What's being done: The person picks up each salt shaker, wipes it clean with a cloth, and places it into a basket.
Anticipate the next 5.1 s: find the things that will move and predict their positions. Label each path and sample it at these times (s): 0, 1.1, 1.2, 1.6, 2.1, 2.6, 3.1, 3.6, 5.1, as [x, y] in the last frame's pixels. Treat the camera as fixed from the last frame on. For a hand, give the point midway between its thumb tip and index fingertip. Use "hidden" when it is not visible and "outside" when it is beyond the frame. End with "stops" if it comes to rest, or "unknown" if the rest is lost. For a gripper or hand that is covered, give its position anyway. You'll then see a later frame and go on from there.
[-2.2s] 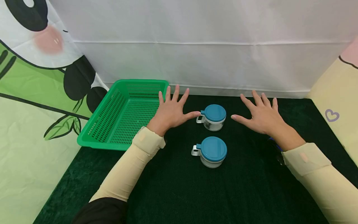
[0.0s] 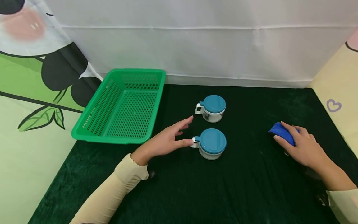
salt shaker with teal lid: [212, 144] [212, 144] [212, 144] [212, 144] [212, 144] [210, 137] [215, 119] [217, 119] [215, 112]
blue and gray cloth: [282, 134] [273, 134] [272, 133] [265, 130] [254, 129] [250, 130] [245, 127] [245, 122] [243, 130]
left hand: [188, 128] [187, 129] [188, 129] [193, 137] [193, 142] [190, 131] [190, 114] [193, 114] [190, 109]
right hand: [273, 130] [266, 134] [264, 132] [258, 128] [248, 128] [240, 126] [232, 119] [235, 115] [230, 124]

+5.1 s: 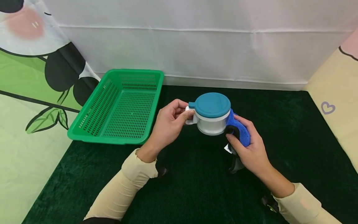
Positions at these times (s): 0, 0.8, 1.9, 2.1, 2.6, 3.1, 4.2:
salt shaker with teal lid: [213, 113] [215, 117] [215, 109] [219, 105] [220, 104] [220, 99] [213, 106]
blue and gray cloth: [238, 132] [239, 124] [233, 119] [224, 128] [220, 127] [216, 119] [237, 109]
left hand: [187, 110] [192, 111] [195, 107] [195, 105] [198, 104] [197, 104] [191, 102]
right hand: [227, 126] [230, 122] [222, 123] [215, 130] [210, 130] [206, 123] [226, 112]

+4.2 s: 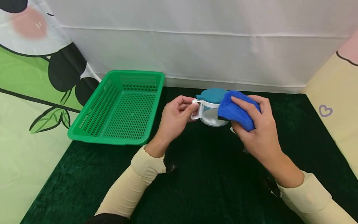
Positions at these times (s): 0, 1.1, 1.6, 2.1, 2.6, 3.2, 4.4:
salt shaker with teal lid: [213, 108] [218, 113] [217, 126] [216, 131] [219, 136] [218, 136] [229, 150]
blue and gray cloth: [237, 111] [246, 123] [248, 127] [246, 130] [246, 132] [246, 134] [243, 128]
left hand: [192, 103] [193, 112] [192, 125] [191, 129] [193, 132] [193, 133] [204, 142]
right hand: [226, 113] [235, 113] [234, 113] [230, 119] [226, 121] [227, 123] [226, 129]

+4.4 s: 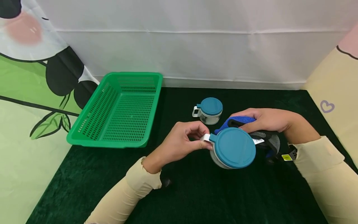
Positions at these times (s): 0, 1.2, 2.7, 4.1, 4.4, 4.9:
salt shaker with teal lid: [233, 149] [220, 116] [218, 115] [219, 128] [207, 122] [222, 121]
blue and gray cloth: [246, 126] [249, 119] [260, 122] [225, 108] [227, 119] [255, 112]
left hand: [206, 142] [194, 119] [193, 116] [199, 122] [195, 117] [196, 119]
right hand: [228, 128] [239, 111] [255, 108] [212, 114] [217, 122] [234, 98]

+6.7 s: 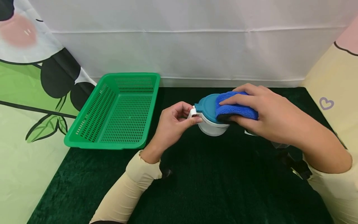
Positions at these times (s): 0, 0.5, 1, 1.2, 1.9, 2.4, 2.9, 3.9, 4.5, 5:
salt shaker with teal lid: [213, 117] [217, 122] [212, 116] [217, 112] [217, 129] [214, 112] [216, 105] [189, 85] [140, 87] [129, 106]
blue and gray cloth: [235, 108] [237, 106] [234, 115] [247, 106] [221, 113] [237, 109] [242, 119] [224, 146] [236, 150] [238, 150]
left hand: [193, 116] [196, 118] [196, 115] [194, 113] [200, 120] [194, 112] [190, 108] [165, 91] [119, 91] [112, 106]
right hand: [220, 113] [222, 111] [222, 119] [230, 105] [209, 118] [226, 110] [233, 104] [215, 128] [228, 130] [230, 130]

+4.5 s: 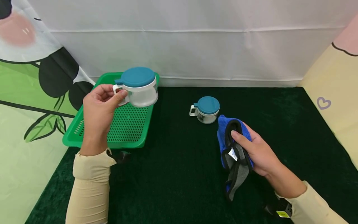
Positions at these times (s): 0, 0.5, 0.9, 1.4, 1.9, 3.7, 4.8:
salt shaker with teal lid: [139, 86] [129, 106] [130, 114] [130, 118] [125, 120] [123, 123] [123, 123]
blue and gray cloth: [234, 149] [236, 149] [236, 150] [236, 151] [238, 151] [254, 147] [264, 127]
left hand: [119, 91] [111, 105] [115, 112] [113, 115] [107, 121] [189, 114] [191, 111]
right hand: [227, 130] [229, 130] [229, 132] [229, 132] [231, 133] [249, 126] [252, 115]

